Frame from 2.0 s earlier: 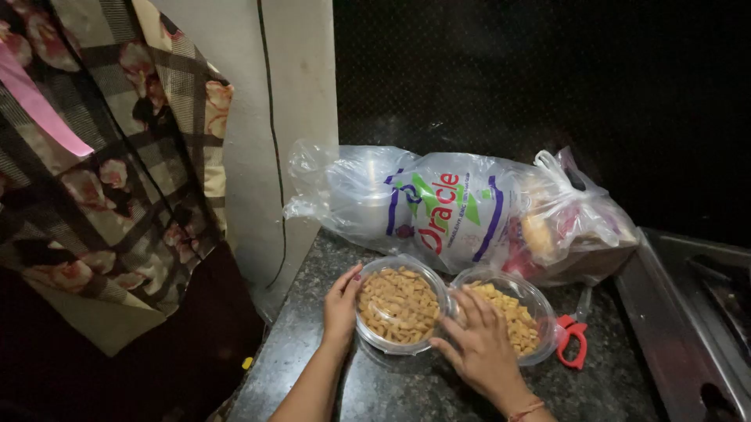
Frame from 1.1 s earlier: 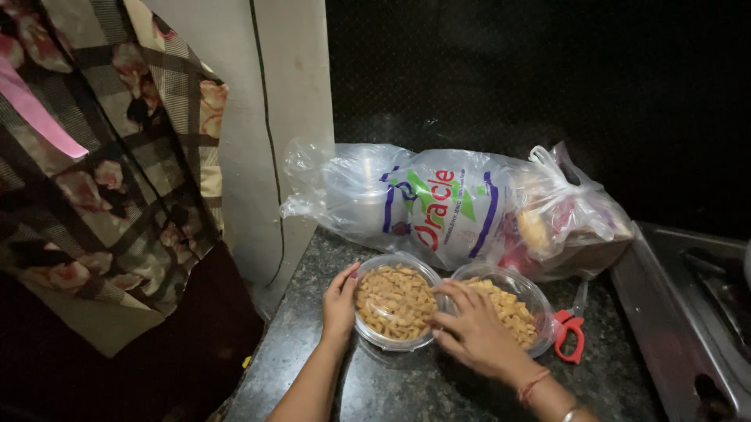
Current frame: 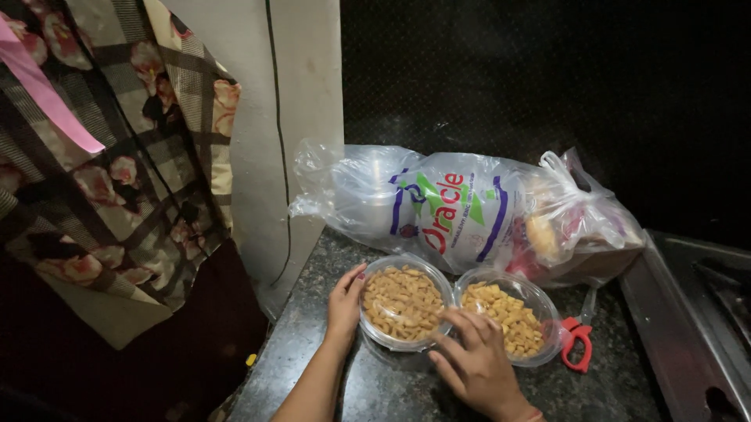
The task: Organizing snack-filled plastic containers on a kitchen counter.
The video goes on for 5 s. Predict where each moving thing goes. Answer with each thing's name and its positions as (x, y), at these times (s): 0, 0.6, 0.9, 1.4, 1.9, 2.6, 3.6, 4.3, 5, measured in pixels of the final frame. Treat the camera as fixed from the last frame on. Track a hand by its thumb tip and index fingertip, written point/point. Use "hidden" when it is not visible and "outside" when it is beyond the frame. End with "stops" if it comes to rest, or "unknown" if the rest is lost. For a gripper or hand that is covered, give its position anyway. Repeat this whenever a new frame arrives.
right hand: (434, 358)/(435, 333) (396, 346)/(390, 313) (403, 361)/(393, 330) (502, 347)/(523, 314) (498, 354)/(527, 316) stops

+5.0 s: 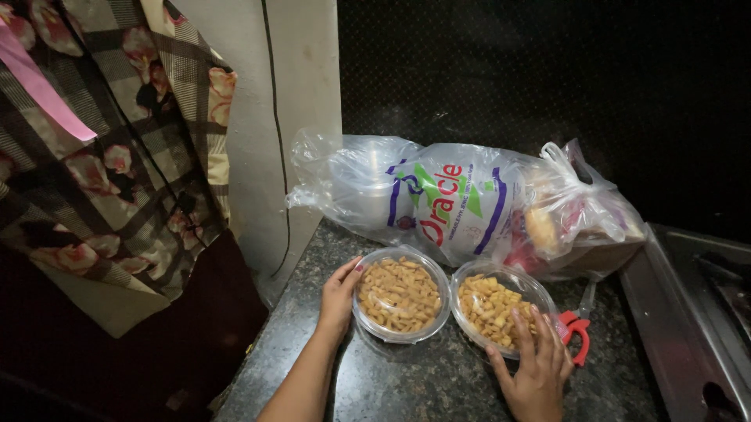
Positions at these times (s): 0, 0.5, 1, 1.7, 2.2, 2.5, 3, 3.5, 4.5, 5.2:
left hand: (360, 269)/(362, 259) (359, 270)/(362, 259) (360, 269)/(363, 259) (342, 262)/(363, 260) (336, 260)/(361, 260) (347, 265)/(362, 260) (357, 268)/(363, 260) stops

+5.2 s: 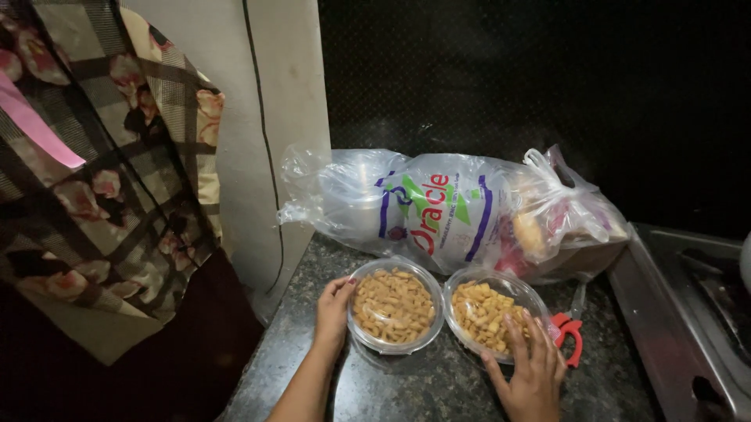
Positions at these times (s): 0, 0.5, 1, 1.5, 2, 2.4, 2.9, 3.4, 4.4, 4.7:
left hand: (350, 282)/(355, 279) (353, 278)/(355, 275) (357, 280)/(364, 267) (352, 276)/(355, 273) (349, 279)/(350, 263) stops

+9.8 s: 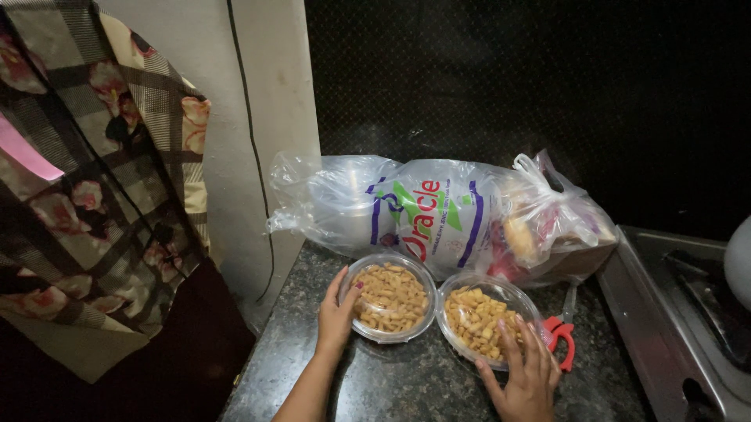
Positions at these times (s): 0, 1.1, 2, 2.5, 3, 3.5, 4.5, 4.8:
left hand: (357, 287)/(346, 268) (357, 287)/(346, 268) (355, 286)/(346, 267) (355, 286)/(345, 266) (356, 285)/(346, 266) (360, 283)/(349, 265) (402, 350)/(385, 321) (434, 332)/(419, 300)
right hand: (481, 363)/(504, 325) (481, 363)/(503, 325) (479, 360)/(503, 322) (480, 361)/(501, 323) (479, 359)/(503, 321) (481, 358)/(505, 320) (487, 292)/(481, 283) (462, 285)/(463, 273)

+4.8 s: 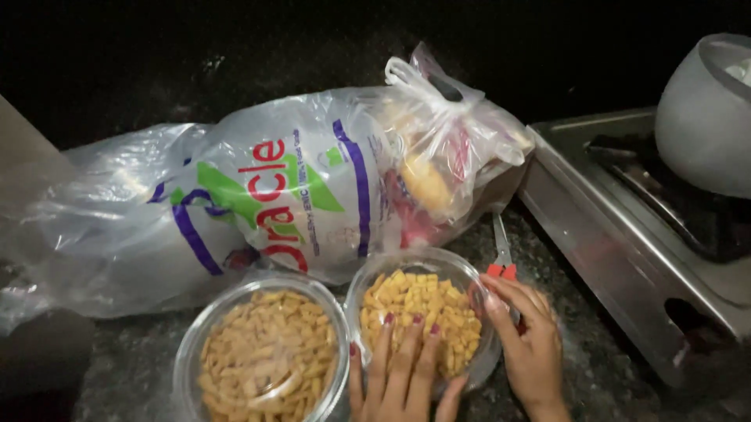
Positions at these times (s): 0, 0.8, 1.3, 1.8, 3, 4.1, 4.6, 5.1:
round clear lidded container of brown snacks: (265, 355) (265, 355) (385, 330) (385, 340) (376, 314) (375, 319) stops
left hand: (460, 382)/(431, 336) (516, 381)/(491, 337) (338, 298)/(325, 273) (346, 302)/(343, 279) (312, 296)/(302, 275) (304, 298)/(316, 276) (297, 301)/(315, 277) (296, 303)/(313, 278)
right hand: (492, 304)/(489, 284) (572, 311)/(569, 289) (461, 308)/(475, 272) (424, 350)/(433, 309) (436, 350)/(479, 295) (435, 349)/(451, 296) (439, 348)/(452, 299) (440, 353)/(449, 298)

